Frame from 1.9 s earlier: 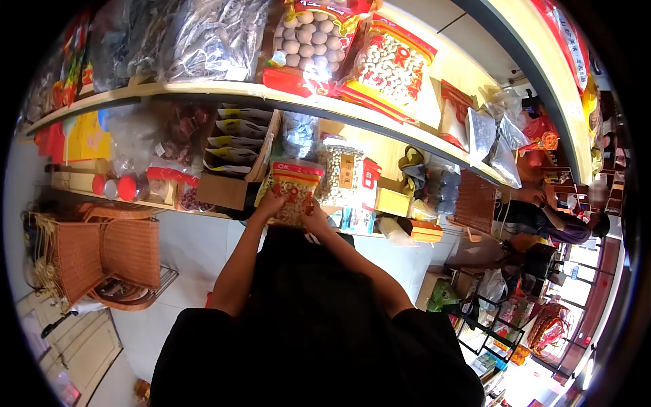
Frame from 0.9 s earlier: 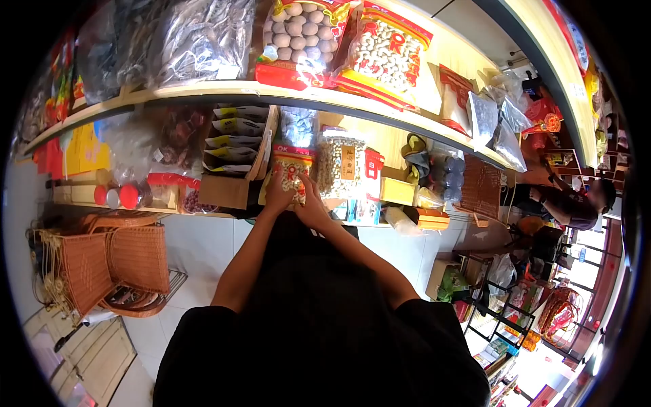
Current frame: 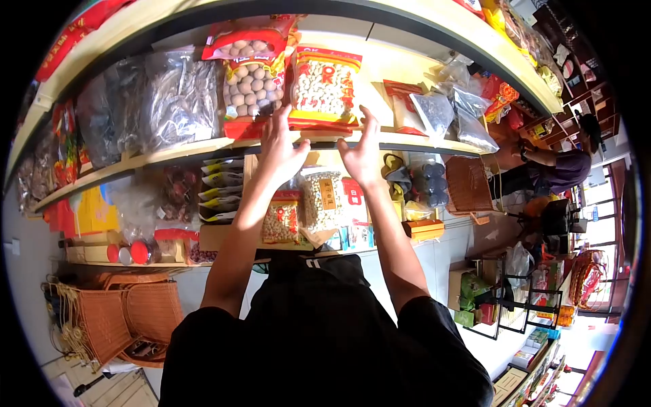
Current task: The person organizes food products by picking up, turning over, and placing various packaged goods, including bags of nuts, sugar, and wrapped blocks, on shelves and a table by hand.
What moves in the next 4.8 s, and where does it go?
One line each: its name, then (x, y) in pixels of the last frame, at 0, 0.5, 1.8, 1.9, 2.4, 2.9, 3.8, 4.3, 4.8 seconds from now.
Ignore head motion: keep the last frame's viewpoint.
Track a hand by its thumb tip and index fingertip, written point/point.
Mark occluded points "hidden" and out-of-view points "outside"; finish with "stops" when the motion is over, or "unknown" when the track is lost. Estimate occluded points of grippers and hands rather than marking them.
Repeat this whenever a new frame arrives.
red and yellow bag of cashews: (324, 88) (328, 92) (304, 226) (295, 229) (284, 230) (282, 218) (281, 216) (287, 221) (287, 221)
left hand: (305, 138)/(288, 104) (325, 133)/(302, 93) (296, 240)/(294, 234) (290, 244)/(289, 240) (277, 242)/(272, 239) (275, 223)/(270, 223) (275, 239)/(271, 232) (285, 202)/(278, 183) (305, 136)/(290, 102)
right hand: (343, 140)/(363, 108) (353, 131)/(362, 115) (316, 241)/(322, 223) (310, 243)/(316, 228) (292, 247)/(303, 229) (289, 246)/(294, 224) (306, 240)/(301, 232) (352, 159)/(356, 145) (346, 134)/(352, 122)

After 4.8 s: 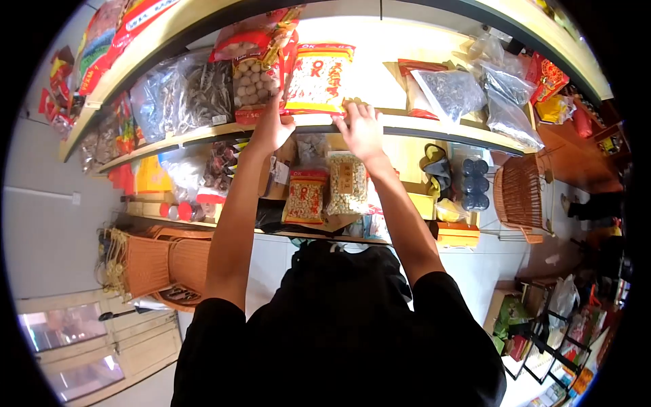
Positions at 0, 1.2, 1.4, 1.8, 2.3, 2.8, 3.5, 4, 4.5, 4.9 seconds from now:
red and yellow bag of cashews: (318, 79) (367, 162) (373, 177) (381, 187) (410, 185) (400, 194) (399, 212) (339, 223) (295, 193) (301, 192)
left hand: (294, 120)/(280, 90) (369, 208)/(359, 181) (378, 223)/(363, 199) (397, 232)/(376, 214) (409, 238)/(394, 210) (400, 241)/(385, 218) (375, 250)/(372, 233) (324, 251)/(322, 241) (290, 216)/(286, 202) (296, 218)/(292, 208)
right hand: (337, 117)/(347, 104) (395, 201)/(402, 188) (400, 218)/(403, 195) (412, 219)/(413, 200) (424, 226)/(430, 205) (413, 237)/(417, 211) (398, 264)/(392, 249) (353, 263)/(345, 244) (312, 224)/(310, 212) (318, 218)/(324, 206)

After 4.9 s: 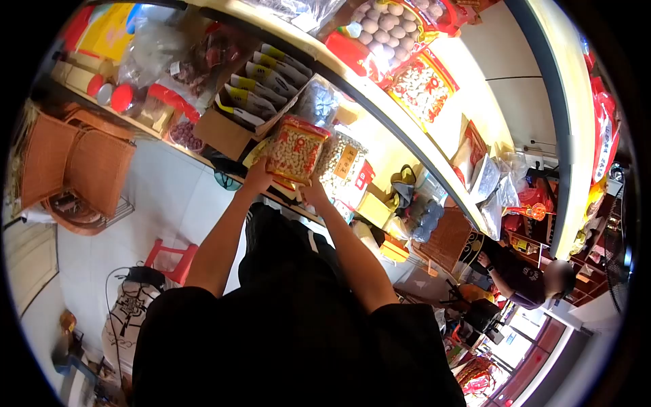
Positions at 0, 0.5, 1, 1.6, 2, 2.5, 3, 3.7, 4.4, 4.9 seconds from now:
red and yellow bag of cashews: (420, 89) (420, 89) (420, 89) (420, 89) (420, 89) (420, 89) (426, 89) (413, 150) (302, 151) (299, 151)
left hand: (271, 173)/(268, 157) (258, 174)/(258, 167) (258, 172)/(252, 178) (251, 184)/(249, 183) (301, 239)/(299, 233) (384, 156)/(392, 139) (415, 102)/(414, 71) (389, 146)/(386, 128) (289, 148)/(284, 135) (283, 156)/(279, 144)
right hand: (298, 187)/(305, 174) (292, 200)/(299, 184) (309, 225)/(306, 221) (320, 236)/(317, 232) (334, 254)/(331, 248) (420, 194)/(422, 187) (428, 124)/(433, 121) (417, 193)/(437, 183) (300, 190)/(314, 169) (323, 221)/(318, 211)

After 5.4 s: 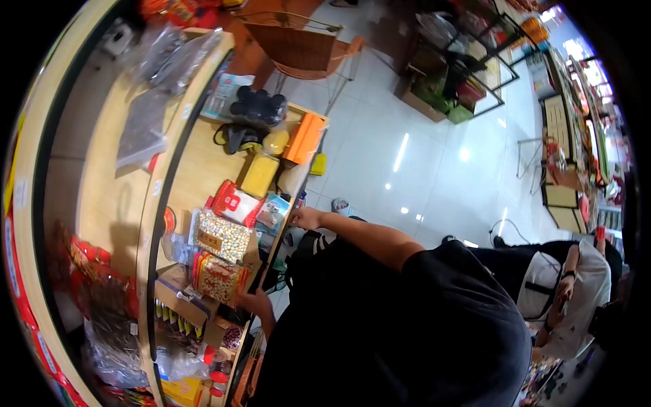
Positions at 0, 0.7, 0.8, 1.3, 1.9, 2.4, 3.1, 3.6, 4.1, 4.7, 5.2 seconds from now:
clear zip bag of dark dried goods: (143, 128) (143, 128) (143, 128) (143, 128) (143, 128) (143, 128) (143, 128) (122, 125) (115, 102) (115, 100) (120, 102)
left hand: (256, 288)/(242, 287) (312, 299)/(311, 301) (303, 291)/(303, 295) (286, 266)/(287, 266) (273, 219)/(269, 220) (252, 189)/(256, 195) (189, 167)/(184, 168) (128, 122)/(107, 137) (97, 105)/(86, 111) (136, 107)/(114, 114) (260, 196)/(249, 196)
right hand: (295, 223)/(289, 221) (338, 215)/(331, 213) (333, 213)/(326, 211) (310, 198)/(302, 195) (269, 165)/(268, 157) (268, 168)/(267, 160) (277, 168)/(271, 167) (238, 123)/(230, 125) (210, 86)/(201, 85) (322, 110)/(316, 109) (273, 160)/(266, 156)

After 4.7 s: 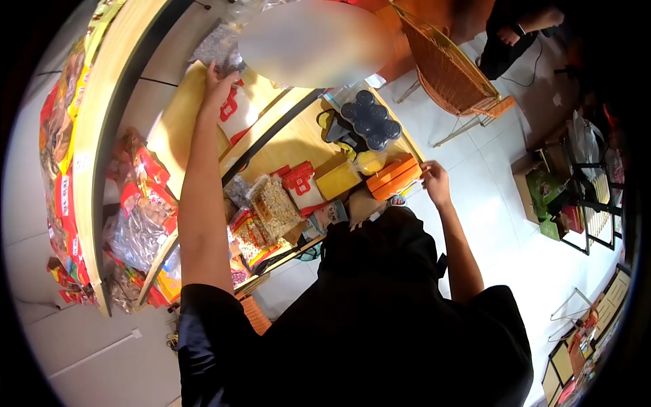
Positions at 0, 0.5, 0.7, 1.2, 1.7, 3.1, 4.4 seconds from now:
clear zip bag of dark dried goods: (220, 49) (229, 59) stops
yellow wrapped block: (339, 179) (339, 179) (337, 179) (337, 180) (336, 182) (339, 209) (257, 92)
left hand: (237, 72)/(215, 64) (323, 209)/(315, 200) (325, 208)/(321, 201) (329, 191)/(331, 193) (323, 180)/(326, 184) (328, 203)/(334, 207) (247, 115)/(222, 100)
right hand: (424, 171)/(420, 166) (353, 186)/(352, 174) (350, 190)/(351, 178) (347, 189)/(354, 174) (347, 187)/(356, 174) (339, 200)/(336, 184) (286, 98)/(288, 68)

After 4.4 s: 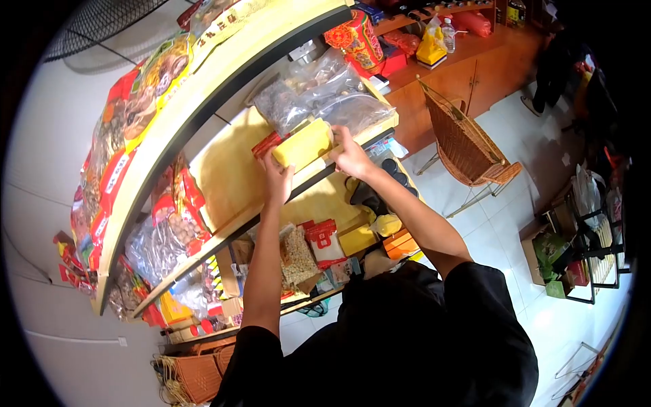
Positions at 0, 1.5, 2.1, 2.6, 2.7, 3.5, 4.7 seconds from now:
left hand: (292, 163)/(274, 146) (299, 171)/(282, 155) (273, 166)/(268, 160) (273, 216)/(275, 216) (299, 236)/(300, 235) (347, 249)/(349, 250) (352, 244)/(352, 242)
right hand: (329, 154)/(333, 130) (343, 166)/(341, 141) (358, 244)/(360, 231) (360, 248)/(361, 237) (362, 246)/(364, 234) (362, 248)/(368, 236) (355, 246)/(361, 233)

